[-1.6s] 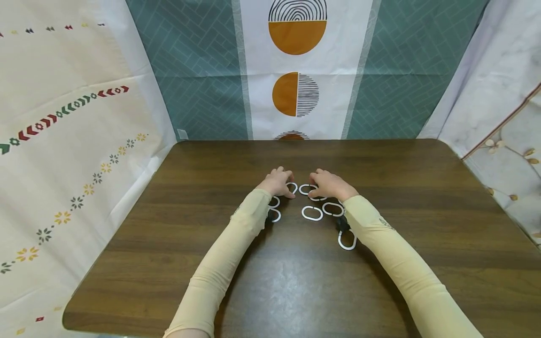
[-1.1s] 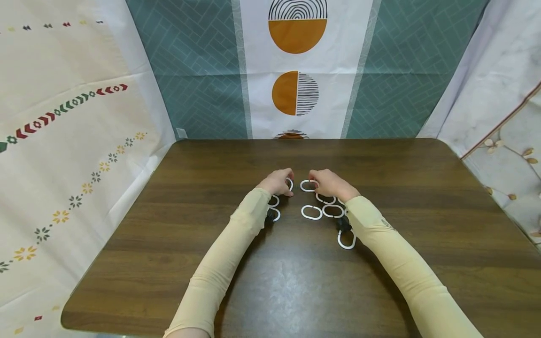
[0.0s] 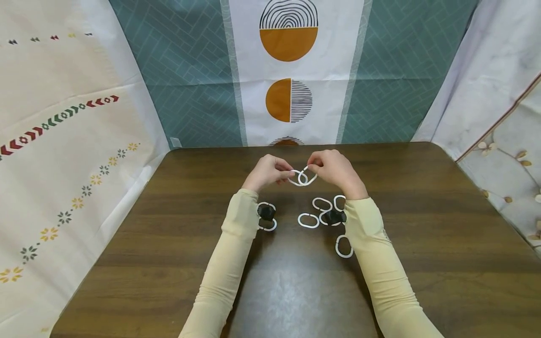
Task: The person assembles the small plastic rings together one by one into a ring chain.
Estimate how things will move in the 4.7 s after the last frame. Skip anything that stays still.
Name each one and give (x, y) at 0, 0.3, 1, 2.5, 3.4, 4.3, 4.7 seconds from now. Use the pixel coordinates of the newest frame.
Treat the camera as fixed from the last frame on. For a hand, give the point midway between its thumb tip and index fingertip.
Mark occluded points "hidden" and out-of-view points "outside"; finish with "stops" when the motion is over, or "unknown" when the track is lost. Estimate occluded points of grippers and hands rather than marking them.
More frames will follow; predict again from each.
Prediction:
white plastic ring: (298, 177) (298, 174) (296, 195) (288, 184) (291, 188) (294, 190) (295, 192)
white plastic ring: (308, 176) (306, 177) (303, 180) (293, 172) (297, 177) (293, 180) (294, 181)
white plastic ring: (322, 204) (322, 204) (322, 204) (322, 204) (324, 204) (321, 177) (310, 168)
left hand: (292, 174) (292, 174) (294, 177) (284, 174) (288, 178) (289, 185) (289, 186)
right hand: (307, 167) (306, 169) (300, 169) (314, 199) (325, 205) (320, 172) (315, 166)

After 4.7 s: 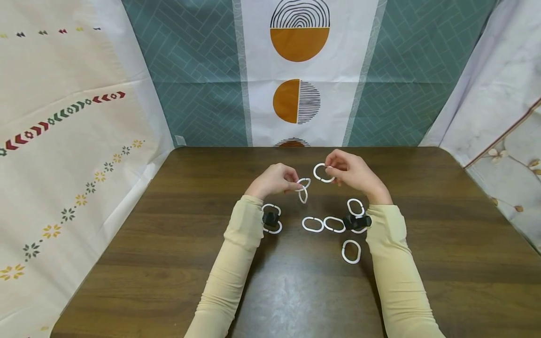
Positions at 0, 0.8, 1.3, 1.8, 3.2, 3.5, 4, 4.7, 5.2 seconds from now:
white plastic ring: (303, 194) (308, 191) (305, 192) (309, 178) (320, 202) (322, 205) (315, 193) (317, 184) (314, 193)
white plastic ring: (302, 184) (307, 182) (306, 182) (309, 172) (314, 202) (315, 203) (314, 183) (314, 173) (320, 184)
white plastic ring: (325, 173) (315, 170) (315, 171) (314, 171) (320, 172) (322, 171) (320, 166) (318, 166) (325, 170)
left hand: (297, 188) (299, 183) (300, 181) (301, 174) (312, 212) (313, 204) (309, 181) (309, 171) (305, 171)

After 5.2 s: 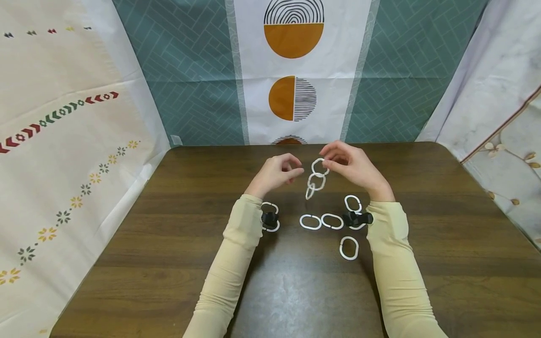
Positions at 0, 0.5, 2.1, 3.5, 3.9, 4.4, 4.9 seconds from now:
white plastic ring: (310, 191) (301, 193) (299, 192) (302, 182) (303, 188) stops
white plastic ring: (316, 181) (310, 184) (304, 179) (302, 169) (302, 174) (301, 179) (300, 179)
white plastic ring: (320, 167) (317, 172) (309, 164) (306, 157) (306, 159) (304, 164) (300, 168)
white plastic ring: (353, 204) (353, 204) (347, 200) (314, 158) (313, 149) (310, 149) (304, 155)
left hand: (301, 169) (308, 175) (300, 168) (295, 162) (298, 165) (295, 163) (294, 161)
right hand: (320, 159) (316, 161) (338, 201) (315, 155) (317, 150) (312, 154) (303, 164)

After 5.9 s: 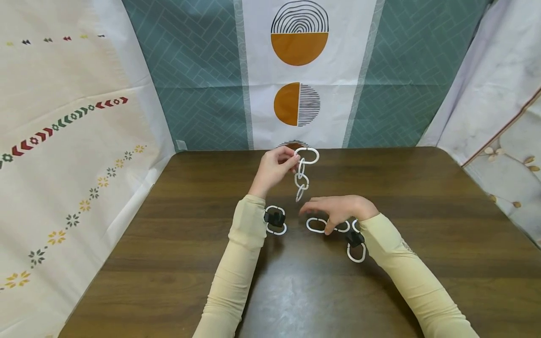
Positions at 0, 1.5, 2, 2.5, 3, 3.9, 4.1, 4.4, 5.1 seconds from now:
white plastic ring: (299, 193) (300, 194) (303, 195) (306, 195) (297, 193) (299, 199) (304, 201) stops
white plastic ring: (301, 181) (300, 183) (302, 182) (304, 182) (301, 182) (303, 199) (309, 203) (311, 202) (311, 198)
white plastic ring: (301, 169) (300, 170) (301, 170) (304, 170) (302, 171) (304, 188) (314, 192) (312, 190) (310, 186)
white plastic ring: (307, 156) (303, 157) (299, 158) (300, 157) (301, 159) (307, 176) (314, 180) (312, 182) (310, 172)
white plastic ring: (317, 225) (329, 217) (318, 174) (311, 147) (310, 150) (313, 163) (316, 166) (314, 169) (307, 155)
left hand: (296, 158) (293, 159) (290, 160) (292, 159) (291, 160) (297, 161) (300, 161) (306, 167) (302, 161)
right hand: (311, 224) (320, 215) (316, 170) (313, 145) (311, 147) (309, 153) (309, 153) (306, 155) (324, 196)

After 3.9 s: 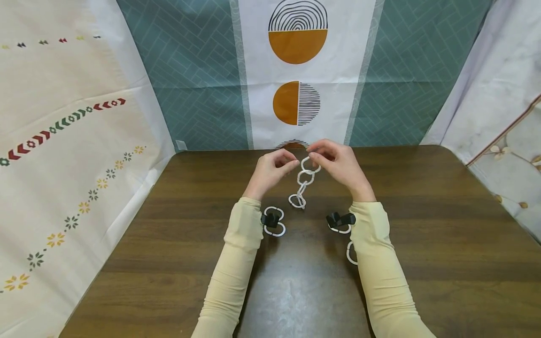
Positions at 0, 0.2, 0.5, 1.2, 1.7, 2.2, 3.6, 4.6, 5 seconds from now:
white plastic ring: (301, 201) (307, 204) (309, 204) (310, 200) (299, 200) (301, 199) (304, 200) (308, 201) (312, 200)
white plastic ring: (311, 164) (313, 168) (311, 170) (305, 156) (301, 155) (301, 156) (304, 159) (309, 165) (310, 168)
white plastic ring: (340, 226) (340, 226) (340, 226) (340, 226) (338, 226) (330, 216) (324, 157) (321, 151) (321, 152)
left hand: (295, 162) (298, 162) (304, 168) (300, 161) (294, 160) (295, 161) (297, 161) (304, 169) (304, 167)
right hand: (307, 153) (307, 154) (304, 156) (324, 197) (336, 221) (333, 211) (324, 151) (324, 150) (322, 160)

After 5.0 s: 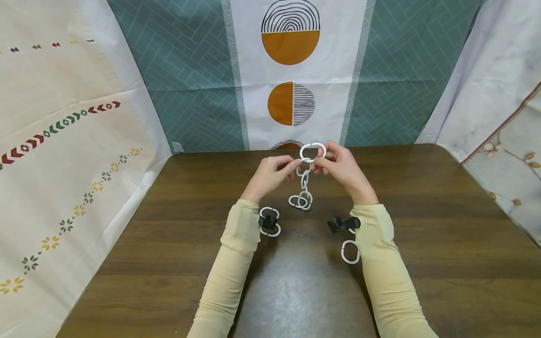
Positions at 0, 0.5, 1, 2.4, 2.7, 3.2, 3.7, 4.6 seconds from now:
white plastic ring: (304, 189) (300, 192) (301, 192) (300, 192) (299, 194) (296, 197) hidden hidden
white plastic ring: (305, 178) (300, 183) (301, 181) (300, 184) (299, 184) (298, 188) (303, 192) (307, 198)
white plastic ring: (303, 168) (299, 171) (300, 171) (300, 173) (299, 173) (299, 177) (305, 181) (309, 187)
white plastic ring: (313, 152) (304, 158) (305, 157) (305, 160) (305, 161) (302, 165) (303, 169) (309, 175)
white plastic ring: (357, 226) (357, 226) (357, 226) (338, 193) (324, 184) (315, 178) (321, 171) (313, 172)
right hand: (315, 159) (306, 164) (335, 210) (330, 196) (317, 179) (317, 177) (322, 162) (315, 162)

